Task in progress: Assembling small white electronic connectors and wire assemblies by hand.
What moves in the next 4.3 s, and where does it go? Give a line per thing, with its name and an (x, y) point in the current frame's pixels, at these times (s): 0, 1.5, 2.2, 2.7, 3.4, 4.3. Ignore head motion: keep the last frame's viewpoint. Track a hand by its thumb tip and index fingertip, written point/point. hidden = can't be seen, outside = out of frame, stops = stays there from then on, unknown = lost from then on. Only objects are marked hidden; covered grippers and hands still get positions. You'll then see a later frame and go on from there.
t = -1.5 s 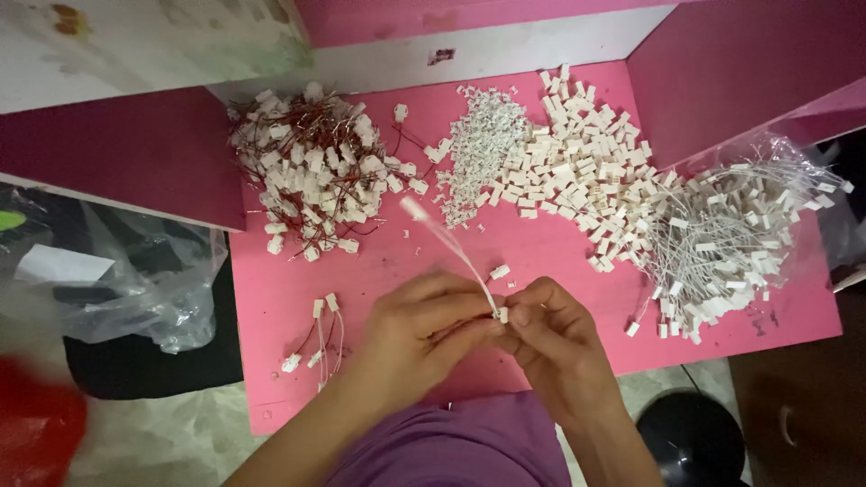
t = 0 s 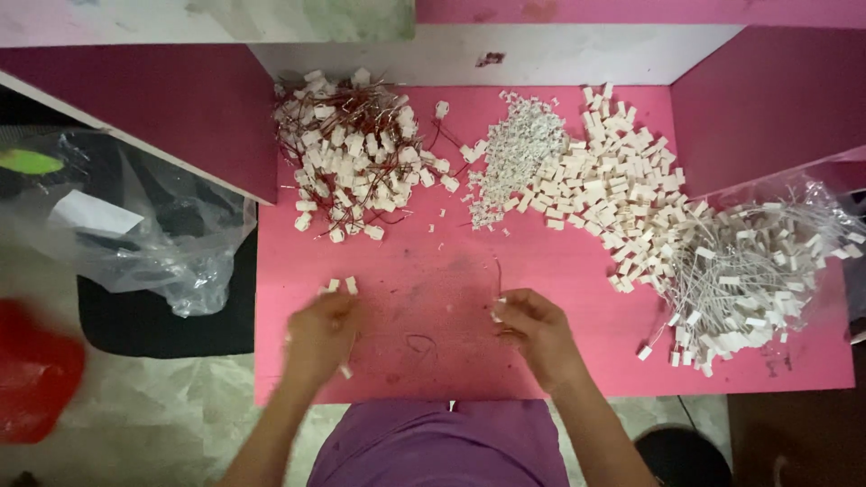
white connector housing: (498, 310) (540, 286) (547, 326) (539, 325) (538, 318) (544, 320)
red-wired white connector: hidden (453, 270) (482, 298) (484, 294) hidden (480, 323)
left hand: (362, 311)/(360, 305) (462, 275)/(468, 277) (494, 337)/(489, 327) (500, 329)/(495, 322) (480, 312)/(492, 295) (489, 334)/(487, 320)
right hand: (499, 306)/(496, 304) (536, 304)/(530, 279) (552, 333)/(537, 315) (537, 336)/(523, 313) (538, 331)/(529, 305) (547, 331)/(538, 310)

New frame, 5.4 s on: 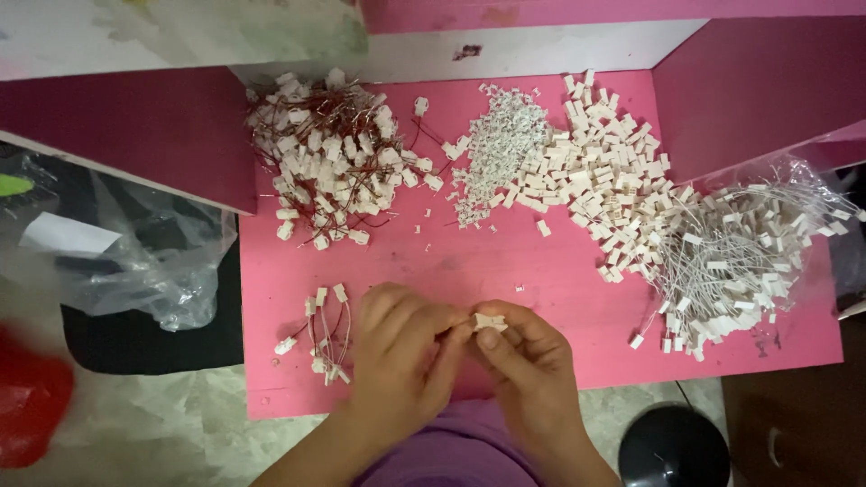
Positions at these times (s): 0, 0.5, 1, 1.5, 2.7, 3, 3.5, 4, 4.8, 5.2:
white connector housing: (490, 322) (507, 301) (481, 292) (480, 299) (492, 310) (503, 318) (636, 391) (699, 381) (627, 335) (537, 311)
red-wired white connector: hidden (458, 312) (441, 314) (447, 314) hidden hidden (589, 390) (590, 372) (590, 353) (555, 361)
tiny white retaining clip: (417, 229) (417, 228) (438, 253) (473, 297) hidden hidden hidden hidden hidden hidden
bunch of white-wired connectors: hidden hidden hidden hidden hidden hidden (674, 324) (680, 323) (555, 293) (551, 302)
left hand: (466, 328)/(459, 316) (413, 241)/(412, 235) (465, 257)/(468, 241) (471, 310)/(483, 288) (482, 321)/(487, 295) (490, 326)/(497, 301) (657, 358)/(692, 335) (682, 323)/(673, 321) (498, 294)/(513, 275) (472, 289)/(466, 286)
right hand: (491, 333)/(484, 308) (506, 310)/(502, 293) (497, 284)/(481, 284) (495, 296)/(484, 292) (514, 301)/(508, 300) (518, 316)/(513, 314) (652, 379)/(643, 380) (714, 369)/(703, 348) (636, 322)/(628, 308) (542, 298)/(541, 274)

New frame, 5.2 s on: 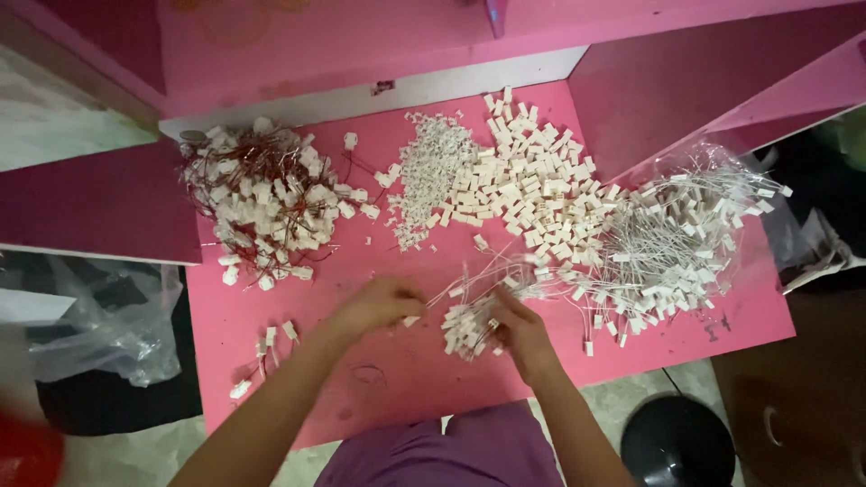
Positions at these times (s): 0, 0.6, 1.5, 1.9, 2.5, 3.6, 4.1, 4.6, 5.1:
white connector housing: (492, 325) (428, 362) (428, 353) (426, 342) (406, 340) (414, 348) (417, 343) (396, 346) (385, 356)
red-wired white connector: (510, 374) (425, 401) (389, 376) (400, 365) hidden (383, 355) hidden hidden hidden
bunch of white-wired connectors: (476, 319) (382, 341) stops
white-wired connector: (425, 310) (405, 314) (352, 331) (337, 349) (357, 347) (343, 353) (344, 364) (356, 354) hidden
left hand: (423, 311)/(420, 307) (404, 312)/(409, 303) (368, 332)/(374, 323) (364, 357)/(364, 351) (373, 351)/(369, 340) (347, 358)/(347, 341) (330, 376)/(317, 367) (350, 369)/(339, 356) (355, 380)/(353, 364)
right hand: (494, 312)/(495, 288) (418, 341)/(411, 340) (435, 325)/(423, 317) (441, 316)/(427, 312) (418, 321)/(408, 316) (437, 336)/(417, 333) (438, 331)/(416, 328) (412, 334)/(396, 329) (414, 336)/(396, 339)

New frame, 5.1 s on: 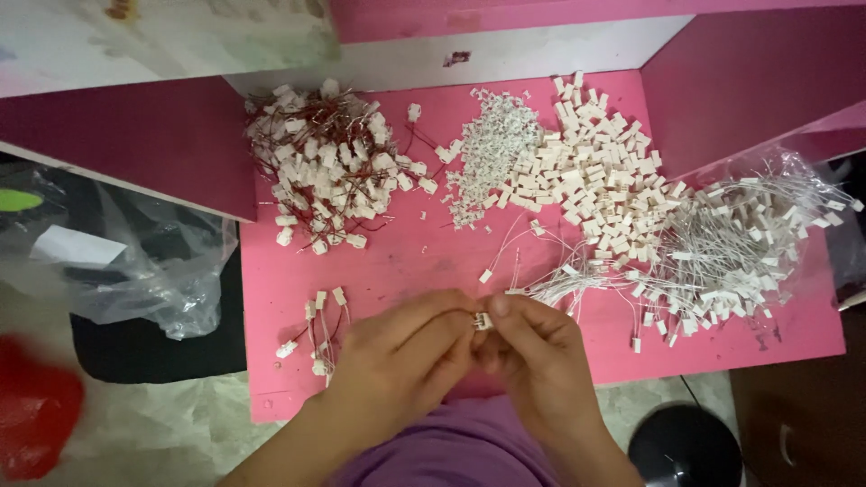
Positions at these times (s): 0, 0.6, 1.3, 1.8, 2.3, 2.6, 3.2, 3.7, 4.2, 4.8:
white connector housing: (483, 321) (471, 327) (475, 330) (479, 323) (472, 331) (467, 333) (468, 330) (485, 313) (503, 287) (482, 296)
red-wired white connector: hidden hidden hidden hidden hidden hidden hidden (470, 310) (466, 303) (440, 332)
white-wired connector: hidden hidden (458, 342) (439, 336) hidden hidden hidden (469, 302) (464, 291) hidden
tiny white retaining clip: hidden hidden hidden hidden hidden hidden hidden (485, 231) (481, 248) (474, 281)
left hand: (464, 340)/(469, 322) (456, 344)/(456, 324) (448, 335)/(454, 322) (458, 341)/(461, 320) (452, 346)/(453, 329) (452, 350)/(452, 327) (457, 346)/(453, 329) (478, 236)/(479, 231) (494, 246)/(493, 244) (467, 293)/(476, 278)
right hand: (504, 305)/(481, 308) (483, 311)/(465, 321) (491, 315)/(474, 321) (498, 310)/(483, 312) (490, 316)/(473, 322) (476, 320)/(467, 327) (474, 315)/(465, 330) (496, 301)/(484, 308) (512, 275)/(494, 277) (494, 284)/(490, 284)

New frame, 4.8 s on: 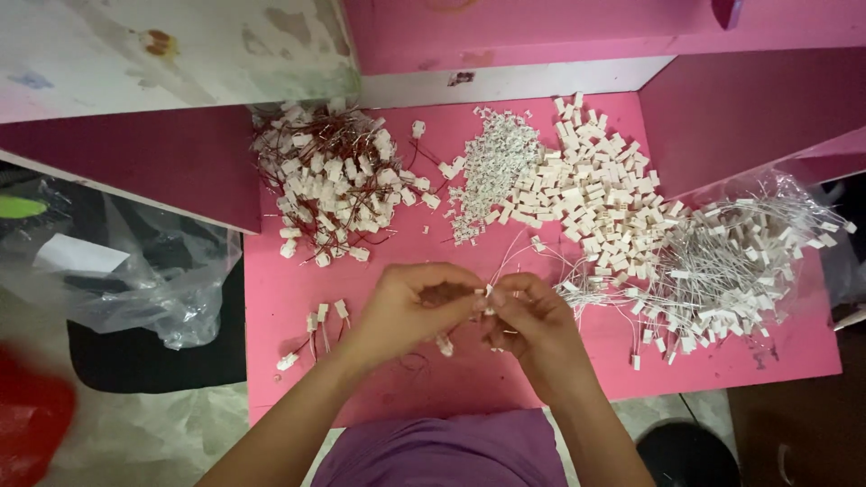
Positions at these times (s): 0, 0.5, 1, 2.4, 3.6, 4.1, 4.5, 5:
red-wired white connector: (447, 341) (435, 326) hidden hidden hidden hidden hidden hidden
bunch of white-wired connectors: (579, 292) (579, 292) (579, 292) (546, 311) (547, 336) stops
white-wired connector: (498, 272) (498, 272) (498, 272) (498, 272) (495, 273) (484, 243) stops
red-wired white connector: hidden hidden hidden (344, 218) (466, 276) (461, 277) (488, 286) (502, 321)
white connector housing: hidden hidden hidden hidden hidden (552, 210) (553, 273) (558, 314)
left hand: (474, 303)/(482, 289) (480, 315)/(487, 296) (478, 323)/(484, 301) (361, 229)/(358, 212) (462, 288)/(473, 269) (480, 278)/(484, 277) (507, 296)/(506, 281) (510, 330)/(509, 312)
right hand: (500, 294)/(496, 294) (512, 296)/(510, 305) (502, 297)/(500, 308) (512, 302)/(499, 294) (526, 225)/(524, 217) (545, 216)/(550, 199) (559, 285)/(551, 257) (558, 328)/(567, 298)

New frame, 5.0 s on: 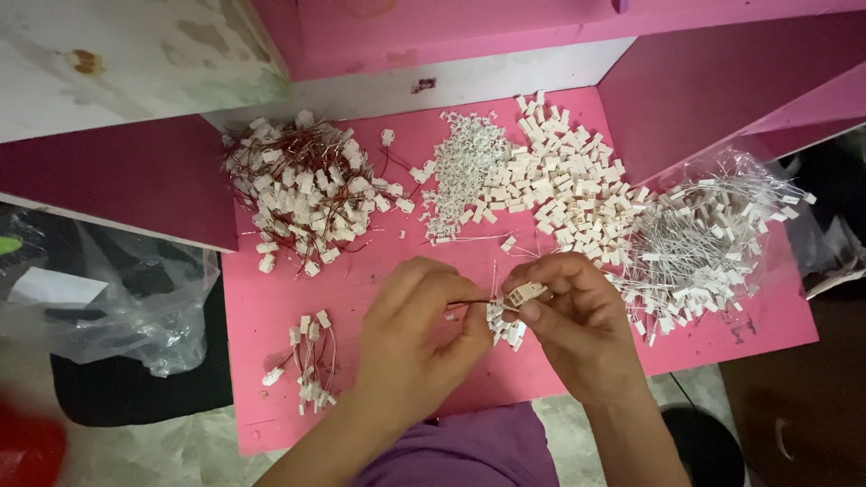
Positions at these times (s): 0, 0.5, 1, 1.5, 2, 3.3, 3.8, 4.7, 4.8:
red-wired white connector: (467, 303) (468, 304) (467, 303) (485, 304) (475, 306) (466, 310) (434, 317) (431, 320) (433, 326)
white connector housing: (525, 294) (516, 296) (510, 297) (519, 293) (522, 296) (502, 297) (486, 305) (471, 312) (474, 309)
left hand: (476, 311)/(471, 293) (484, 312)/(478, 293) (479, 310)/(474, 294) (481, 315)/(490, 292) (479, 315)/(476, 294) (472, 324)/(466, 318) (465, 320)/(462, 310) (457, 318)/(449, 306) (458, 321)/(453, 302)
right hand: (526, 307)/(531, 277) (523, 303)/(517, 282) (515, 306)/(512, 281) (524, 305)/(524, 281) (529, 308)/(525, 284) (511, 304)/(510, 291) (496, 315)/(493, 298) (480, 318)/(475, 302) (481, 315)/(477, 297)

